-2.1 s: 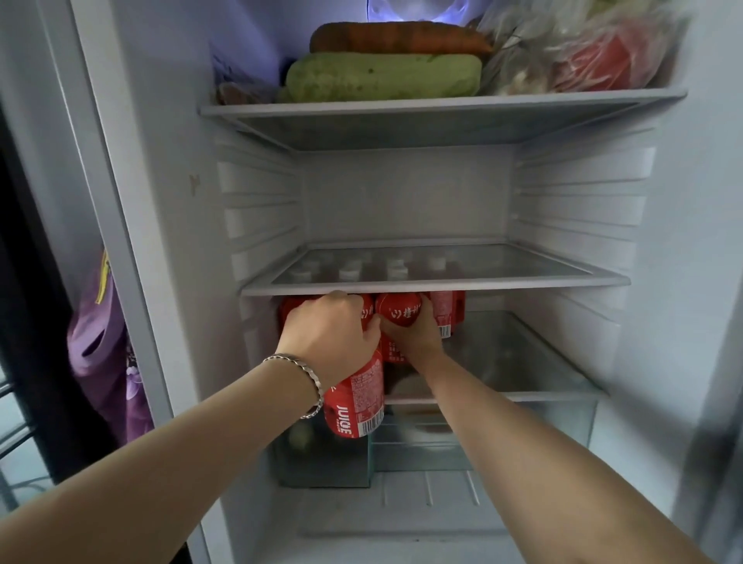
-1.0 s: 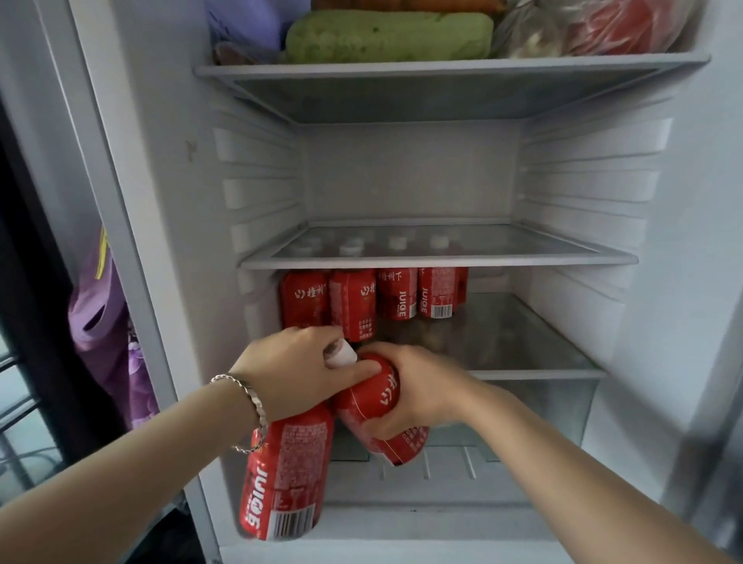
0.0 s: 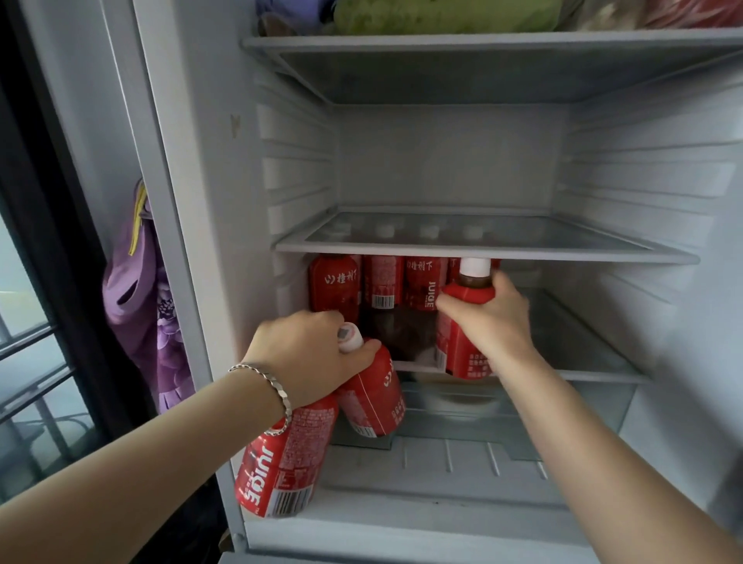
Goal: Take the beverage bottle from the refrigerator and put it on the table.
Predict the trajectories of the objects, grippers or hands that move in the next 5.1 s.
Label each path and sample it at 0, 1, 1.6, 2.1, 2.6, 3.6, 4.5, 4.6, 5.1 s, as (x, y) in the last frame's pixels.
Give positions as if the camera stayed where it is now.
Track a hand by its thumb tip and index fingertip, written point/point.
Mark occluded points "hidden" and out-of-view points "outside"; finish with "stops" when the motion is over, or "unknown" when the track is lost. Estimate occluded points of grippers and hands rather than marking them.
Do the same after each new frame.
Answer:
red juice bottle with white cap: (286, 448) outside hidden hidden hidden hidden hidden hidden hidden
red juice bottle with white cap: (370, 388) outside hidden hidden hidden hidden hidden hidden hidden
red juice bottle with white cap: (468, 326) outside hidden hidden hidden hidden hidden hidden hidden
left hand: (382, 336)/(337, 343) outside unknown
right hand: (431, 297)/(462, 281) outside unknown

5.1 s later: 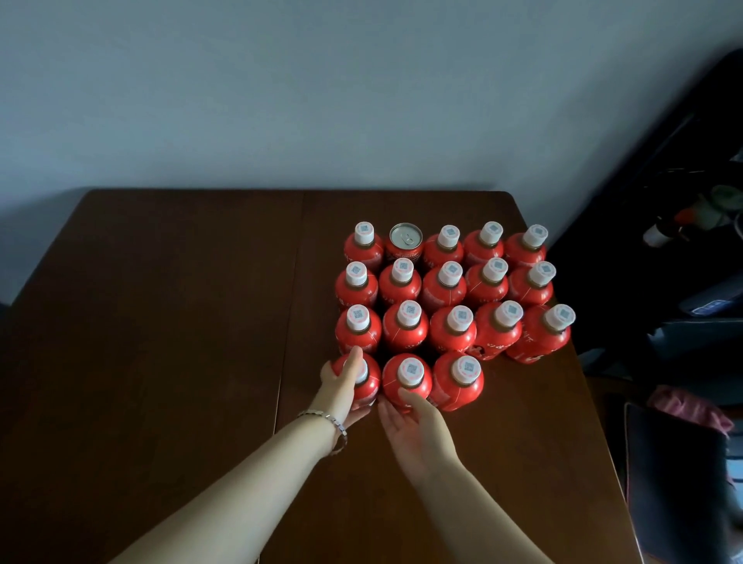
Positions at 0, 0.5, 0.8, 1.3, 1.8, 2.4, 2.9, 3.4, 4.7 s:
right hand: (390, 394)/(391, 388) (430, 398)/(443, 379) (429, 415)/(439, 396) (479, 451)/(466, 450) unknown

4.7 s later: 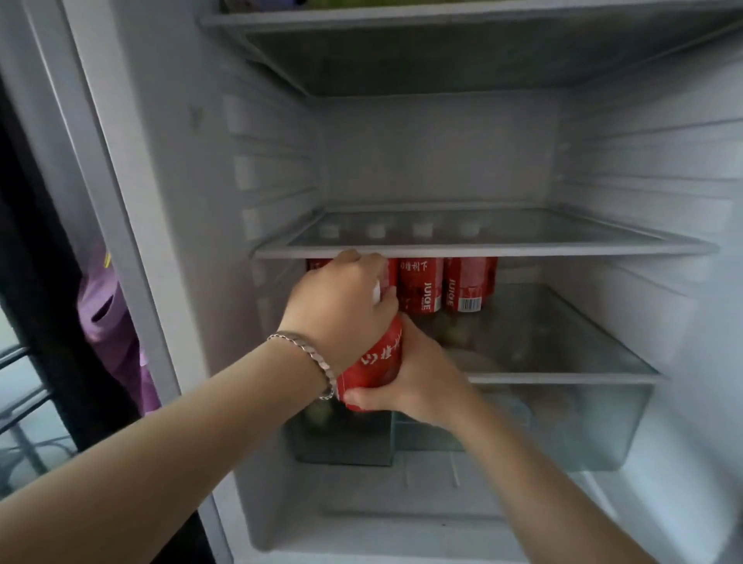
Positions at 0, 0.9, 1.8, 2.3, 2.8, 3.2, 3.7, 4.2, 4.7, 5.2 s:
red juice bottle with white cap: (371, 352) (379, 359) (314, 496) (292, 461) (275, 473) (272, 475) (245, 508) hidden hidden hidden
red juice bottle with white cap: (467, 283) (470, 309) (414, 424) (387, 392) (370, 407) (370, 408) (358, 436) outside hidden hidden
red juice bottle with white cap: (420, 283) (420, 283) (420, 283) (423, 278) (451, 330) (464, 335) (486, 365) outside hidden hidden
left hand: (397, 279)/(377, 284) (400, 277)/(394, 279) (407, 368)/(369, 375) (389, 336)/(354, 348) (382, 355)/(342, 359) (383, 358)/(341, 357) (381, 383)/(335, 380) outside unknown
right hand: (343, 403)/(358, 319) (434, 332)/(463, 302) (395, 473)/(384, 382) (395, 290)/(436, 269) (410, 336)/(456, 287) (456, 269)/(475, 290) (529, 315)/(530, 342) outside unknown

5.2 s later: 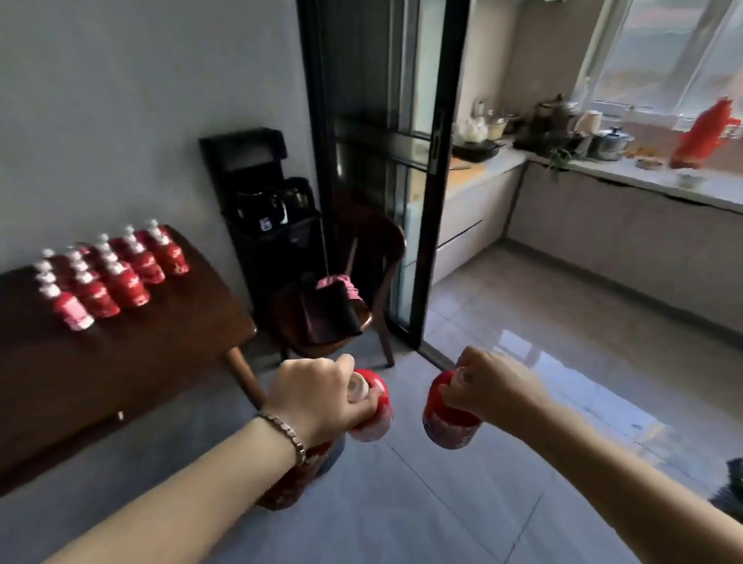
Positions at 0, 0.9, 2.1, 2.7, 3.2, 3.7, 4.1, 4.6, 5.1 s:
red juice bottle with white cap: (293, 471) (37, 339) (70, 269) (102, 256) (95, 266) (68, 299) (66, 308) (64, 308) (40, 292)
red juice bottle with white cap: (368, 405) (85, 307) (114, 270) (187, 256) (187, 265) stops
red juice bottle with white cap: (452, 410) (177, 294) (160, 273) stops
left hand: (380, 393)/(339, 386) (89, 296)/(58, 304) (120, 272)/(101, 275) (130, 269)/(113, 264) (115, 280)/(99, 276) (87, 312)/(66, 298) (80, 316)/(64, 319) (79, 311)/(67, 329) (148, 279)/(154, 284)
right hand: (443, 372)/(452, 367) (158, 281)/(172, 274) (148, 264)/(145, 251) (175, 268)/(191, 253) (175, 276)/(204, 260) (151, 305)/(156, 306) (151, 310)/(151, 312) (142, 303)/(145, 305) (176, 302)/(182, 310)

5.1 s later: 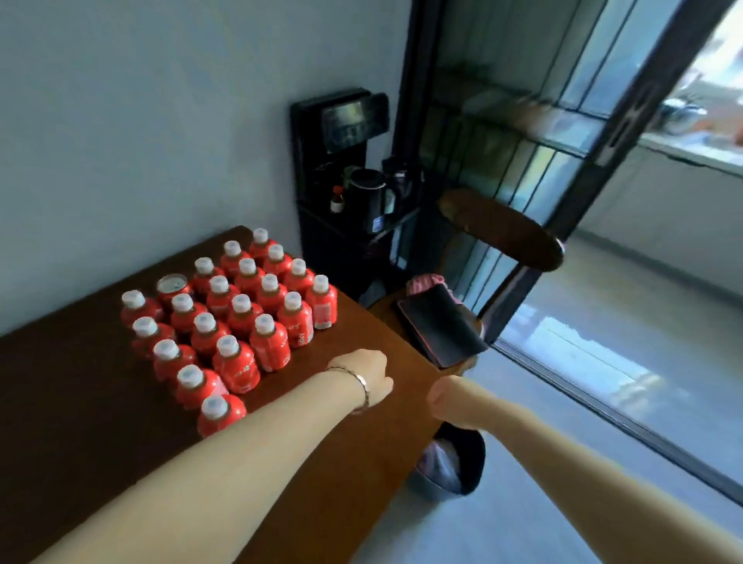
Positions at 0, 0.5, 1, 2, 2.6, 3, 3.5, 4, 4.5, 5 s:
left hand: (390, 372)/(380, 371) outside unknown
right hand: (428, 399)/(424, 403) outside unknown

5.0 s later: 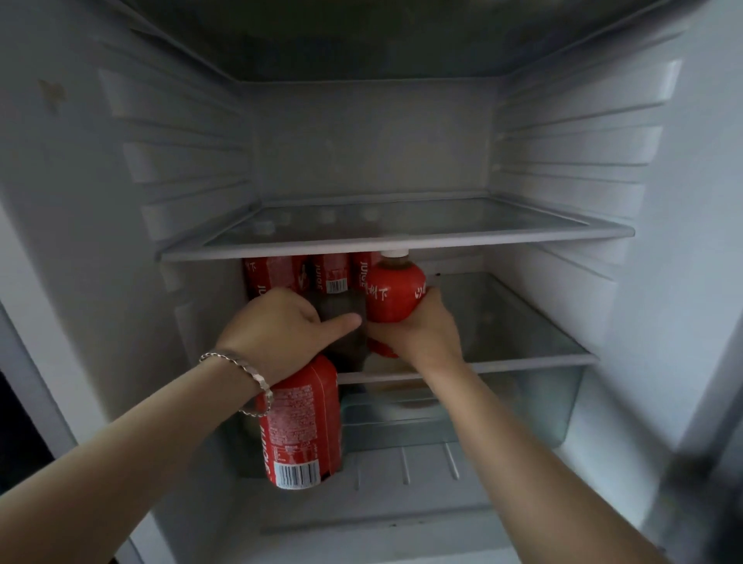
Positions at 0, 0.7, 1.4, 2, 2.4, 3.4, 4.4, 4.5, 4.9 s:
red juice bottle with white cap: (298, 419) (245, 511) (226, 488) (230, 483) (228, 486) outside hidden hidden hidden
red juice bottle with white cap: (395, 302) (351, 424) (336, 409) (340, 411) (337, 409) (280, 488) hidden hidden hidden
red juice bottle with white cap: (363, 270) (363, 270) (369, 265) (378, 304) (394, 324) (393, 461) hidden hidden hidden
left hand: (360, 316)/(303, 349) (357, 383)/(338, 377) (338, 350)/(301, 372) (343, 354)/(311, 367) (344, 354)/(311, 366) (307, 422)/(247, 428) unknown
right hand: (356, 323)/(405, 293) (340, 488)/(334, 390) (334, 280)/(376, 265) (341, 343)/(396, 298) (358, 271)/(383, 276) (375, 377)/(404, 395) unknown

